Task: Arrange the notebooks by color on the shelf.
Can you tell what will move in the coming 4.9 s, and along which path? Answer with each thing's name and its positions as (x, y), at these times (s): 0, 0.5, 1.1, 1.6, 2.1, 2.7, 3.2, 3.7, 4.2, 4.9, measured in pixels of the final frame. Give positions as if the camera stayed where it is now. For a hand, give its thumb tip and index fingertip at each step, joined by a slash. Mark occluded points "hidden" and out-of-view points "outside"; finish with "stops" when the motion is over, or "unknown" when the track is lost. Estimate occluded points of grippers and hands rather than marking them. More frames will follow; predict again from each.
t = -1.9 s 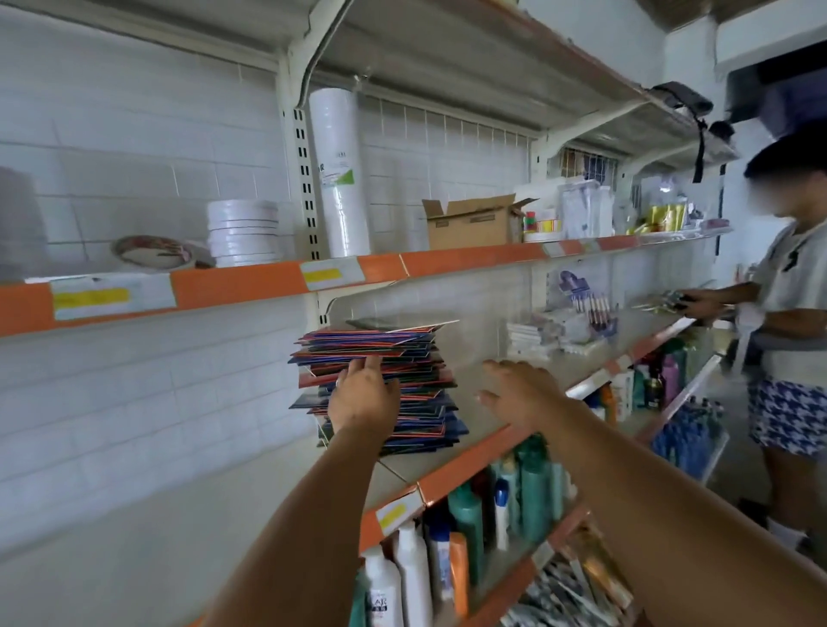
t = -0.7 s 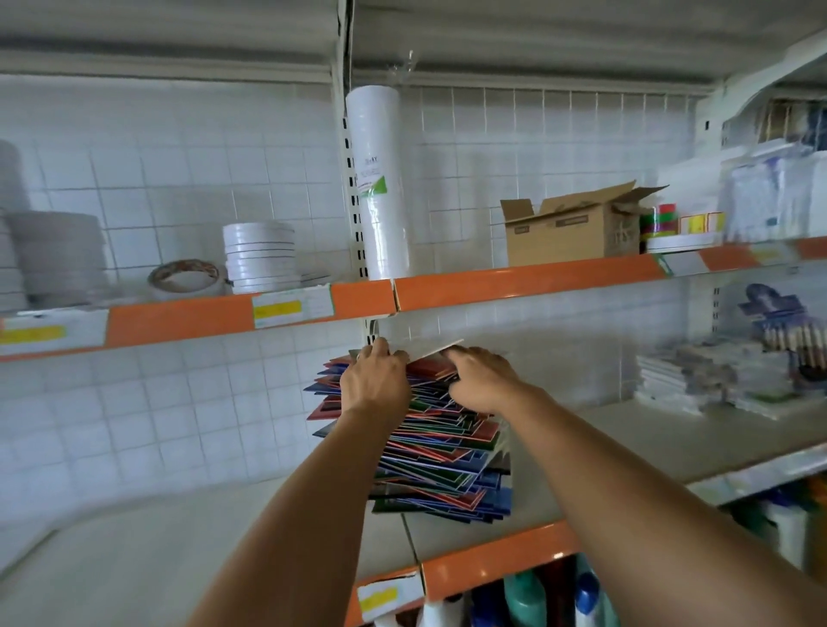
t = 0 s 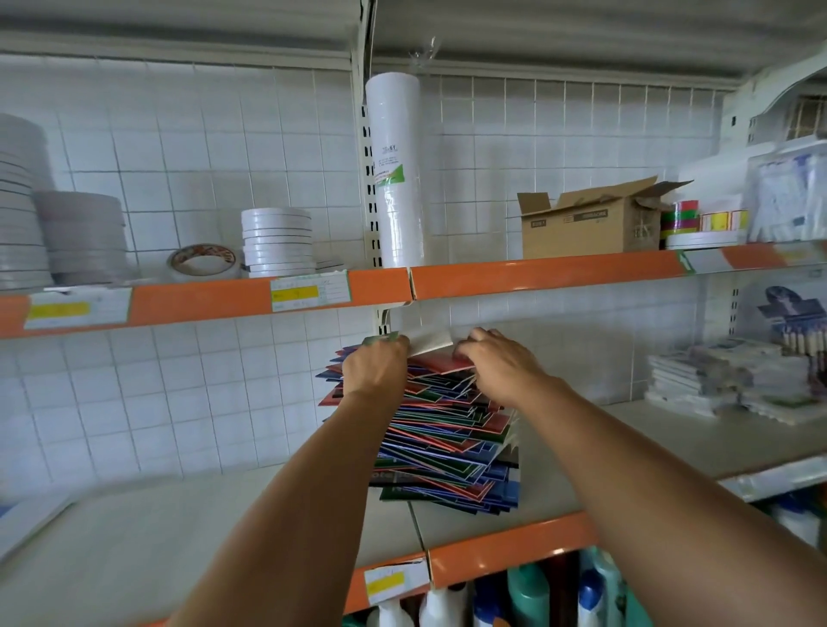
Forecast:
green and white notebook: (411, 344) (358, 344) (116, 483) outside outside outside outside outside outside outside
red and white notebook: (452, 357) (435, 355) (241, 465) (102, 568) (44, 582) (86, 551) (94, 537) (103, 536) stops
left hand: (380, 353)/(397, 333) (327, 371)/(343, 352) (49, 551)/(89, 478) outside outside outside outside outside outside outside
right hand: (485, 366)/(453, 347) (467, 360)/(419, 329) (283, 471)/(208, 429) (119, 585)/(83, 534) (52, 599)/(40, 558) (66, 592)/(76, 569) (44, 587)/(80, 557) outside outside outside

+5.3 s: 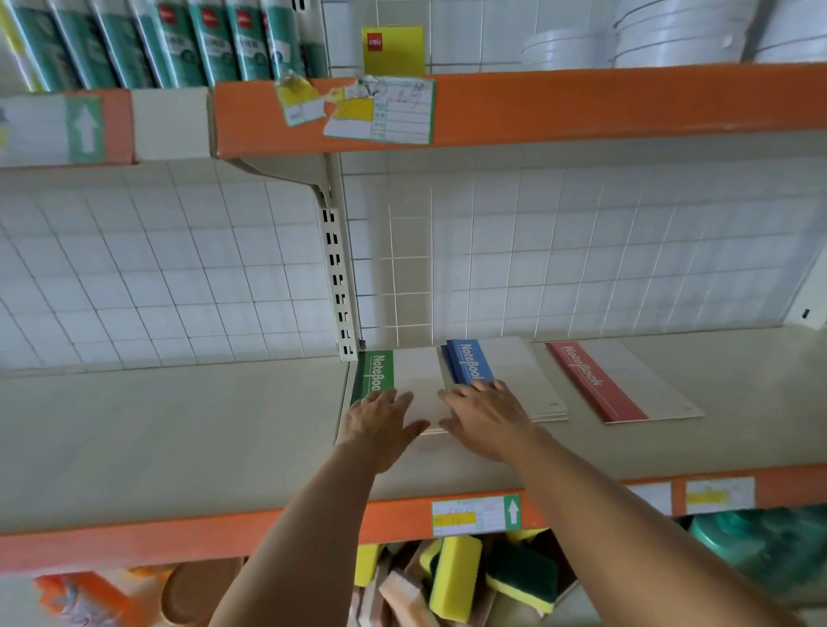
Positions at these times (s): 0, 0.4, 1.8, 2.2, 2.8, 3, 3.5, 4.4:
left hand: (426, 415)/(411, 389) (470, 391)/(454, 378) outside outside outside outside outside outside
right hand: (440, 414)/(443, 389) (527, 414)/(531, 387) outside outside outside outside outside outside

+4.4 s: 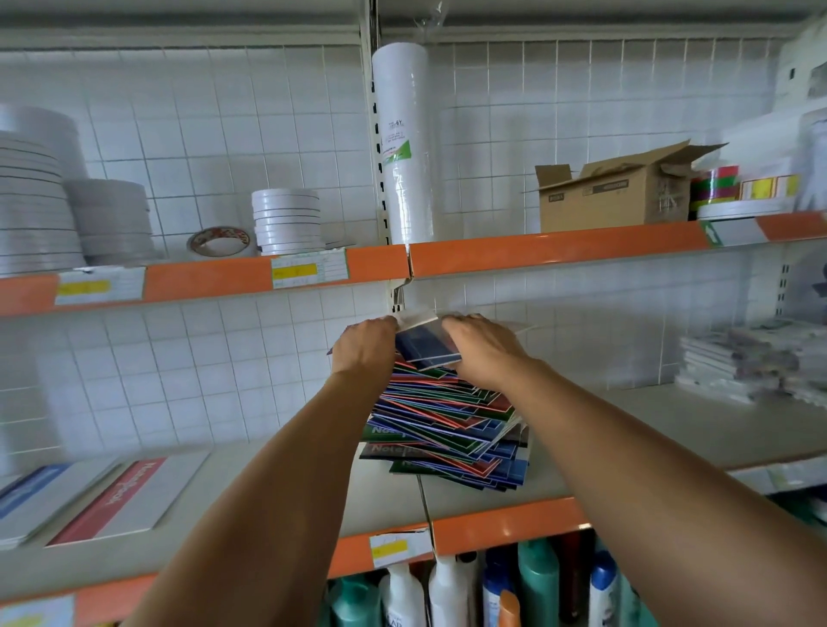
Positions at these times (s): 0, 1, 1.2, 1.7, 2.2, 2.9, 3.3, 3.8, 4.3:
red and white notebook: (394, 324) (366, 335) (356, 340) (243, 406) outside (33, 527) (92, 502) (136, 492) (150, 492)
blue and white notebook: (446, 340) (452, 333) (445, 330) (346, 348) (169, 489) (184, 473) (209, 461) (209, 455) (183, 454)
left hand: (377, 337)/(388, 325) (347, 352)/(355, 330) (317, 365)/(338, 335) (199, 431)/(229, 393) outside outside/(34, 511) (56, 523)/(101, 486) (115, 514)/(140, 483) (95, 495)/(101, 491)
right hand: (457, 360)/(443, 333) (467, 350)/(445, 341) (479, 348)/(435, 325) (389, 354)/(328, 324) (209, 489)/(149, 462) (212, 480)/(173, 450) (227, 464)/(203, 440) (219, 462)/(204, 435) (191, 464)/(176, 437)

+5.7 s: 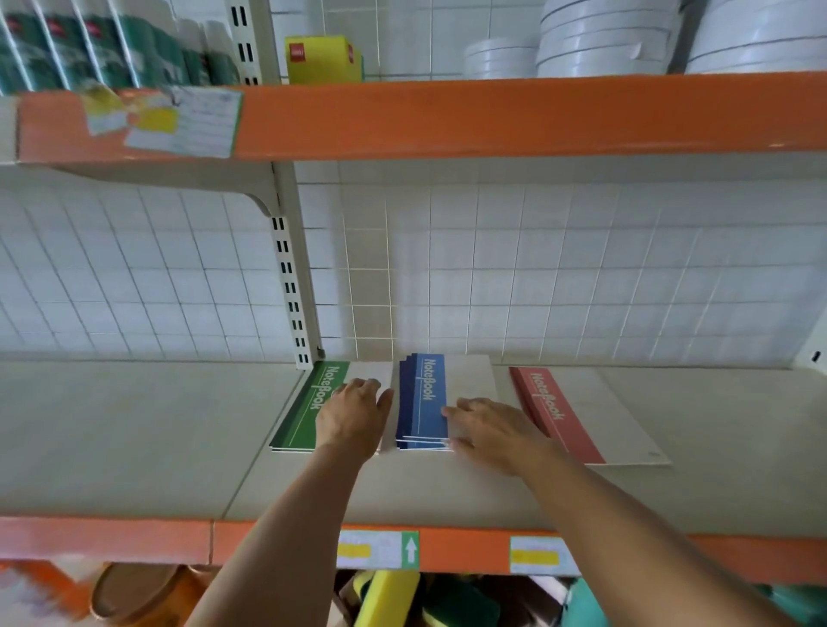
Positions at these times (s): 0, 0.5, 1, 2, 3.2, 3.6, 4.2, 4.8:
left hand: (389, 381)/(377, 378) (445, 392)/(433, 396) (719, 450)/(681, 441) outside outside outside outside outside
right hand: (451, 432)/(441, 399) (517, 430)/(524, 402) outside outside outside outside outside outside

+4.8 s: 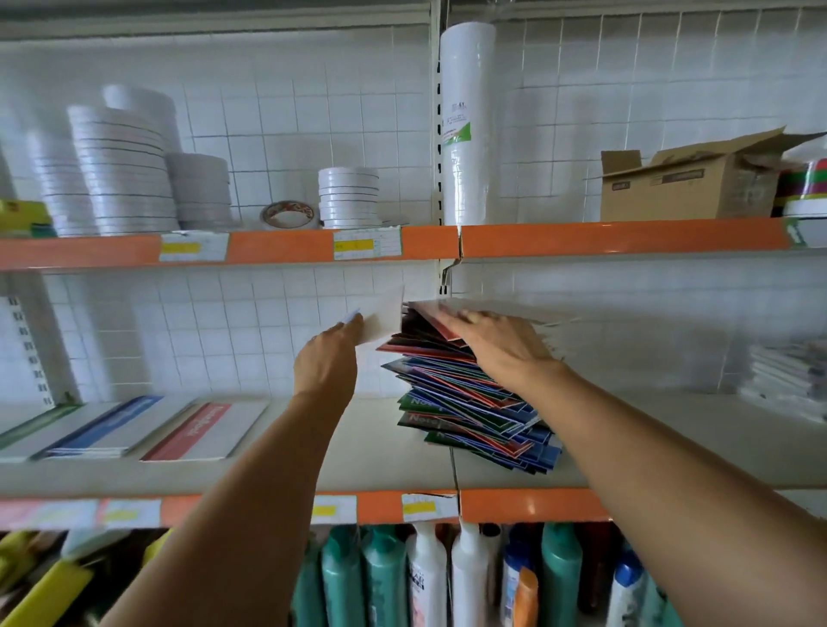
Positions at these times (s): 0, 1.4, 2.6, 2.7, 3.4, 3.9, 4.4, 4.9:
blue and white notebook: (371, 319) (87, 453) (127, 424) (127, 426) (134, 421) stops
red and white notebook: (472, 318) (240, 423) (219, 429) stops
left hand: (330, 346)/(356, 304) (19, 483)/(63, 439) (88, 445)/(112, 418) (96, 453)/(114, 421) (119, 421)/(131, 413) (188, 424)/(201, 420) (321, 451)/(332, 444) (427, 342)/(429, 330)
right hand: (481, 332)/(439, 295) (228, 449)/(197, 409) (153, 458)/(171, 433) (156, 457)/(171, 433) (166, 446)/(190, 424) (246, 465)/(278, 439) (401, 507)/(437, 477) (515, 408)/(537, 382)

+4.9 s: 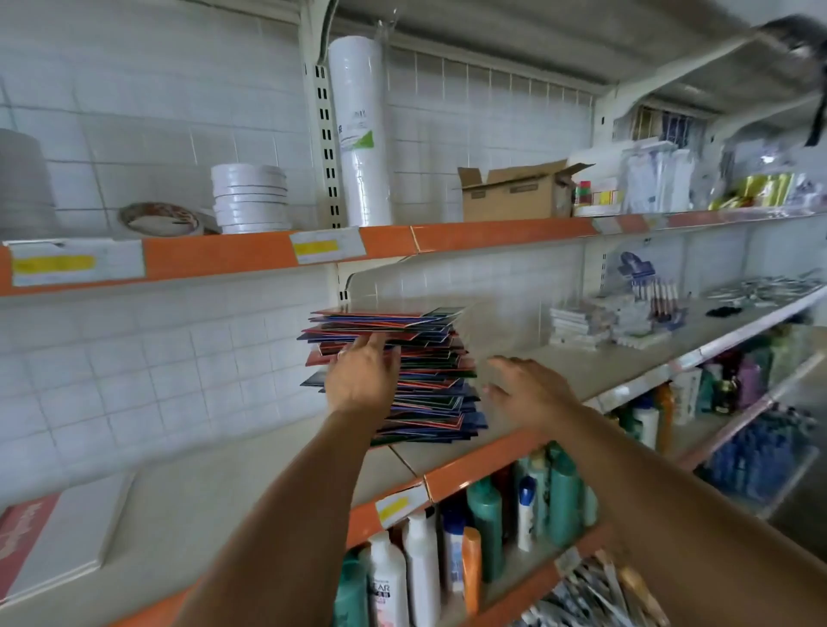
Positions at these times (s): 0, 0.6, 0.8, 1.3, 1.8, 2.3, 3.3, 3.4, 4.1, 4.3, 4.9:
red and white notebook: (368, 314) (368, 314) (372, 309) (385, 310) (383, 311) (359, 318) (82, 524) outside outside outside (17, 536)
green and white notebook: hidden (457, 310) (457, 310) (449, 311) (451, 310) (448, 307) (269, 401) (230, 439) (102, 517) (112, 488) (135, 470)
left hand: (396, 338)/(385, 329) (440, 311)/(423, 309) (431, 308)/(421, 314) (407, 327)/(404, 297) (417, 312)/(401, 315) (372, 328)/(383, 296) (76, 552)/(105, 489) outside outside outside outside/(22, 515)
right hand: (481, 378)/(485, 354) (493, 327)/(474, 290) (490, 320)/(465, 283) (470, 313)/(451, 301) (477, 313)/(445, 294) (474, 312)/(437, 292) (299, 403)/(234, 384) (256, 445)/(180, 429) (121, 518)/(60, 501) (136, 493)/(77, 475) (162, 478)/(116, 454)

